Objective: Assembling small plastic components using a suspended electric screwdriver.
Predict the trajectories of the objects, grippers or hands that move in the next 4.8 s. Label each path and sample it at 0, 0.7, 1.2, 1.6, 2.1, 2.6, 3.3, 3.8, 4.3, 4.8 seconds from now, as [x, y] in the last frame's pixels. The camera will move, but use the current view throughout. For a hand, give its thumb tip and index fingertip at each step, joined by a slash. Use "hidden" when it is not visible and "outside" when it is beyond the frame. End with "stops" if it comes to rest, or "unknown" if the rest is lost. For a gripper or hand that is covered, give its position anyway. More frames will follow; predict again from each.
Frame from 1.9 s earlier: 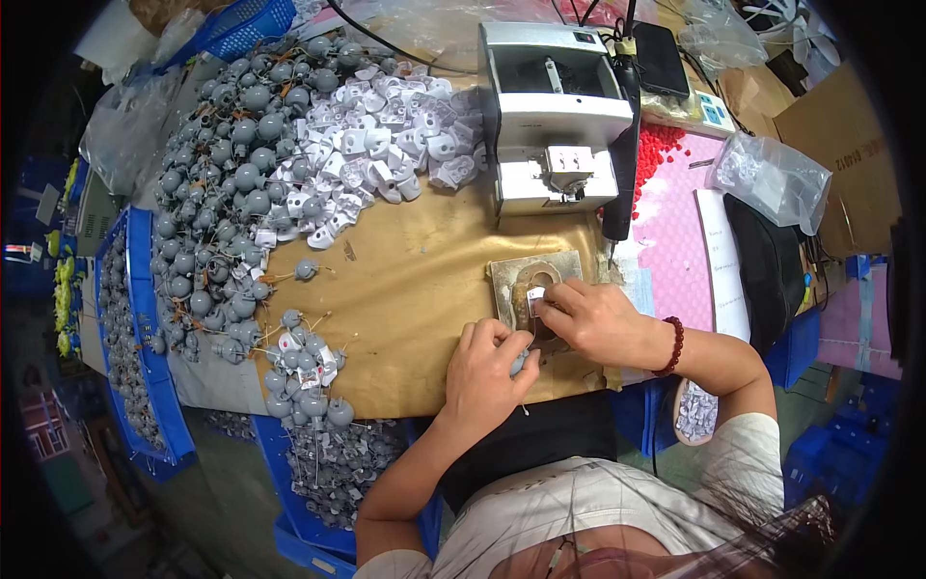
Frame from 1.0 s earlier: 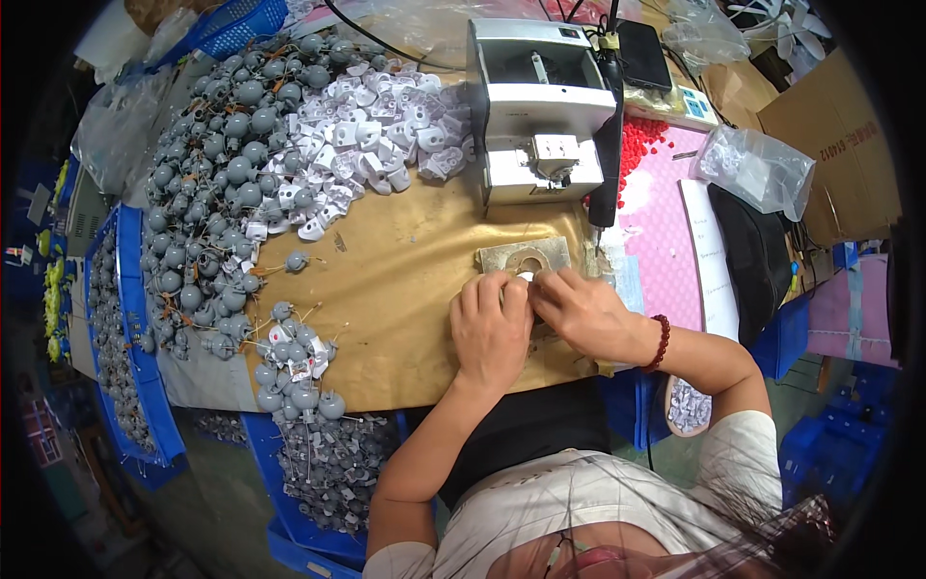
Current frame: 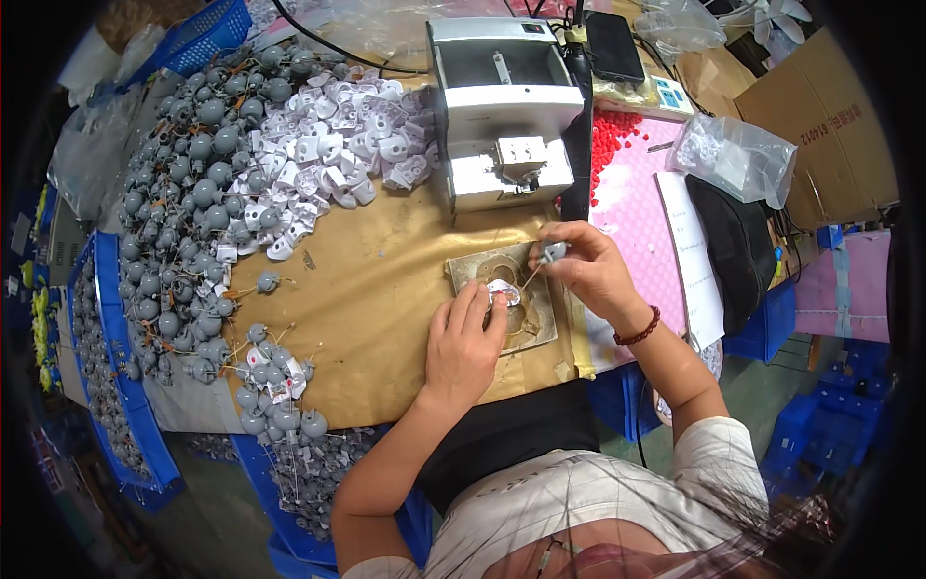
black electric screwdriver: [577, 138] [577, 138] [579, 136] [699, 107] [574, 76] [616, 203] [634, 270] [620, 226] [580, 136] [580, 136]
grey plastic balls on a string: [553, 253] [504, 278] [505, 281] [504, 283] [505, 282] hidden hidden hidden [510, 288] [508, 287]
left hand: [491, 329]/[499, 300] [496, 323]/[501, 298] [501, 307]/[501, 279] [501, 307]/[500, 281] [503, 304]/[499, 278] [502, 307]/[502, 277] [503, 308]/[500, 282] [500, 307]/[495, 279] [502, 311]/[497, 285] [502, 311]/[497, 287]
right hand: [549, 270]/[546, 235] [511, 296]/[515, 266] [563, 146]/[581, 116] [609, 116]/[644, 48] [499, 137]/[521, 96] [505, 274]/[515, 238] [517, 299]/[526, 247] [518, 280]/[523, 208] [523, 275]/[516, 254] [495, 230]/[500, 234]

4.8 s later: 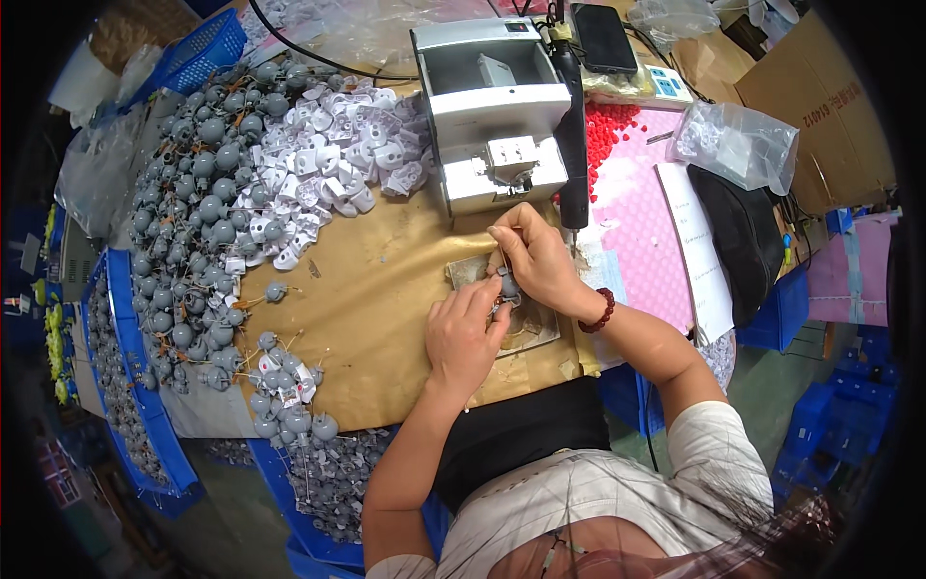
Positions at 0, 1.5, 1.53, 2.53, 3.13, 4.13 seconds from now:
grey plastic balls on a string: [508, 287] [316, 392] stops
white plastic housing: [501, 304] [307, 343] stops
white plastic housing: hidden [273, 259] [266, 259] [498, 298] stops
left hand: [503, 311]/[496, 287] [283, 259]/[263, 243] [287, 259]/[268, 240] [350, 315]/[339, 287] [234, 303]/[228, 295] [484, 268]/[476, 217]
right hand: [492, 231]/[498, 234] [611, 189]/[607, 180] [615, 190]/[611, 181] [522, 307]/[513, 296] [541, 276]/[534, 248] [514, 283]/[490, 247]

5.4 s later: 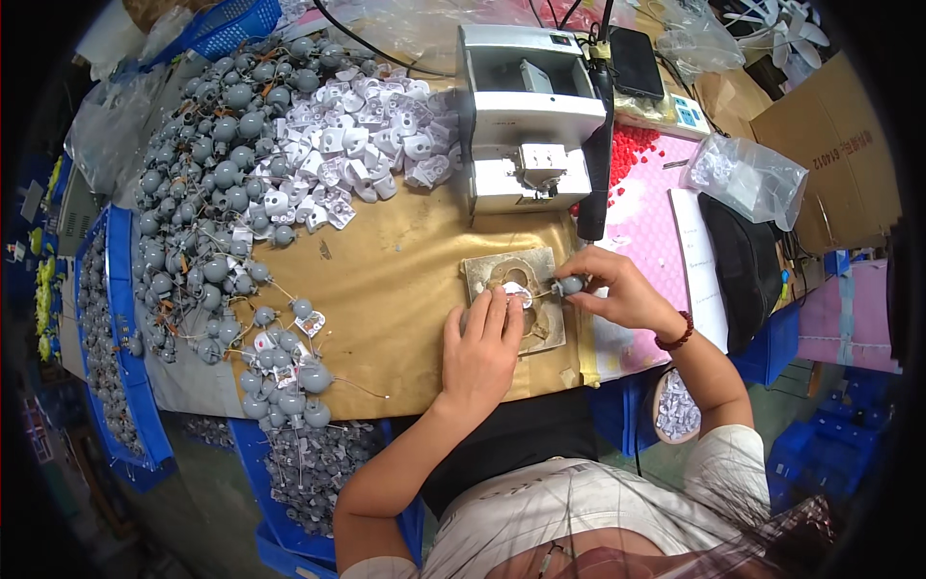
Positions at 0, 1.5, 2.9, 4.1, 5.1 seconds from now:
black electric screwdriver: [596, 152] [596, 152] [607, 58] [625, 180] [630, 297]
grey plastic balls on a string: [570, 285] [514, 283] [517, 281] hidden [517, 281]
left hand: [502, 338]/[514, 302] [499, 331]/[509, 310] [513, 307]/[511, 281] stops
right hand: [570, 299]/[552, 276] [514, 304]/[524, 264] [539, 84]/[564, 66] [520, 253]/[536, 215] [533, 306]/[546, 263]

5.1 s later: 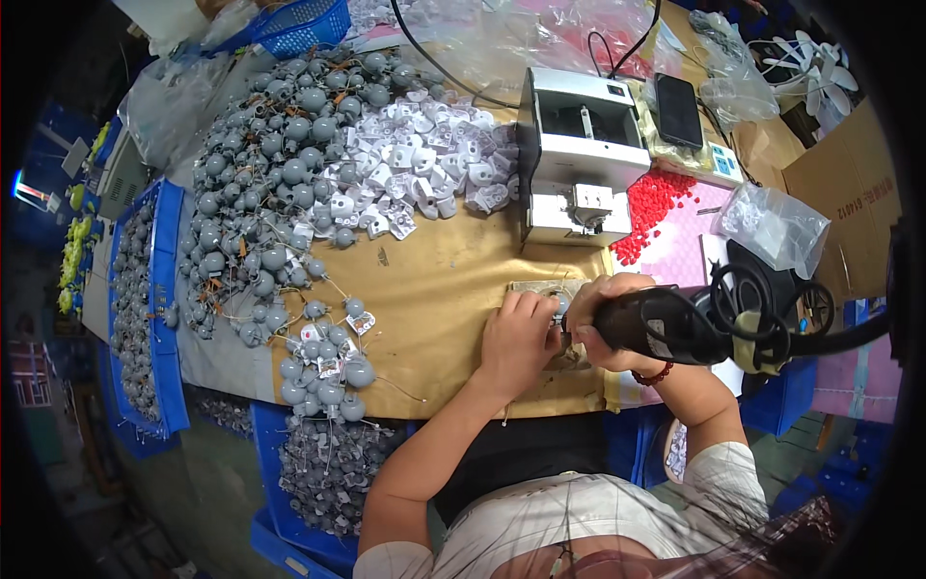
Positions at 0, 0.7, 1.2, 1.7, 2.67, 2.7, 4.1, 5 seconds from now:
black electric screwdriver: [658, 324] [694, 181] [665, 175] stops
white plastic housing: hidden [550, 320] [550, 326] [549, 327] [385, 366] stops
grey plastic balls on a string: [558, 305] [562, 308] [559, 313] [559, 310] [375, 354] stops
white plastic housing: hidden hidden hidden hidden hidden hidden [445, 257] [554, 318]
left hand: [551, 333]/[555, 307] [550, 331]/[553, 301] [550, 333]/[552, 307] [550, 332]/[552, 307] [326, 303]/[318, 278] [326, 291]/[320, 268] [452, 281]/[450, 265] [277, 250]/[277, 236]
right hand: [573, 327]/[590, 288] [667, 197]/[682, 176] [561, 292]/[556, 290] [560, 268]/[561, 275] [644, 293]/[637, 279] [643, 292]/[637, 279] [629, 272]/[632, 264] [574, 337]/[562, 322]

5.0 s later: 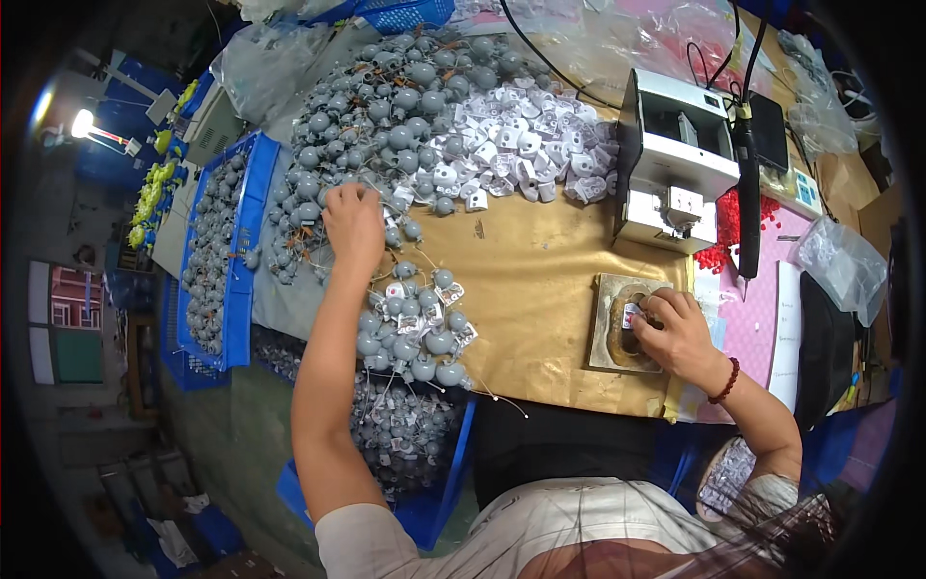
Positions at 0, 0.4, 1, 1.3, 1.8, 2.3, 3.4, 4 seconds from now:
grey plastic balls on a string: hidden hidden hidden hidden [518, 154] [582, 298] [690, 326] [677, 330]
tangled bunch of grey stringed balls: [362, 214] [353, 194] [398, 87] [482, 139] [498, 181] stops
left hand: [376, 208]/[377, 195] [303, 141]/[312, 138] outside [450, 96]/[453, 87] [521, 90]/[533, 79] [617, 262]/[609, 252] [587, 351]/[606, 321] [616, 346]/[630, 321]
right hand: [647, 338]/[639, 321] [647, 336]/[640, 320] [642, 337]/[640, 324] [638, 339]/[639, 317] [667, 268]/[672, 242] [635, 260]/[627, 248] [640, 352]/[639, 335] [677, 344]/[679, 324]

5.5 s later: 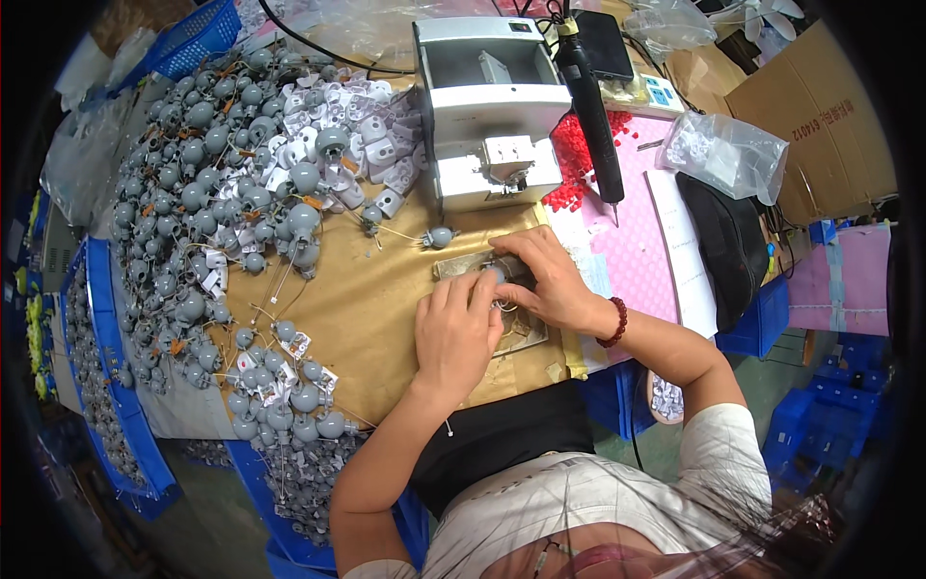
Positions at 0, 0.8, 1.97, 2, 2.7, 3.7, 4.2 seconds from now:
black electric screwdriver: [592, 119] [697, 76] [601, 207] [609, 223] [612, 244] [600, 110] [600, 110]
white plastic housing: hidden hidden hidden hidden hidden [492, 301] [337, 365]
grey plastic balls on a string: [493, 275] [495, 277] hidden hidden hidden [501, 287] [336, 344]
left hand: [493, 314]/[491, 286] [492, 307]/[491, 281] [490, 306]/[490, 282] [490, 307]/[489, 282] [489, 307]/[485, 280] [494, 311]/[489, 286] [338, 370]/[319, 339]
right hand: [499, 291]/[498, 238] [588, 96]/[611, 26] [496, 284]/[502, 200] [497, 289]/[502, 208] [503, 287]/[505, 228] [493, 238]/[490, 239] [589, 194]/[586, 184]

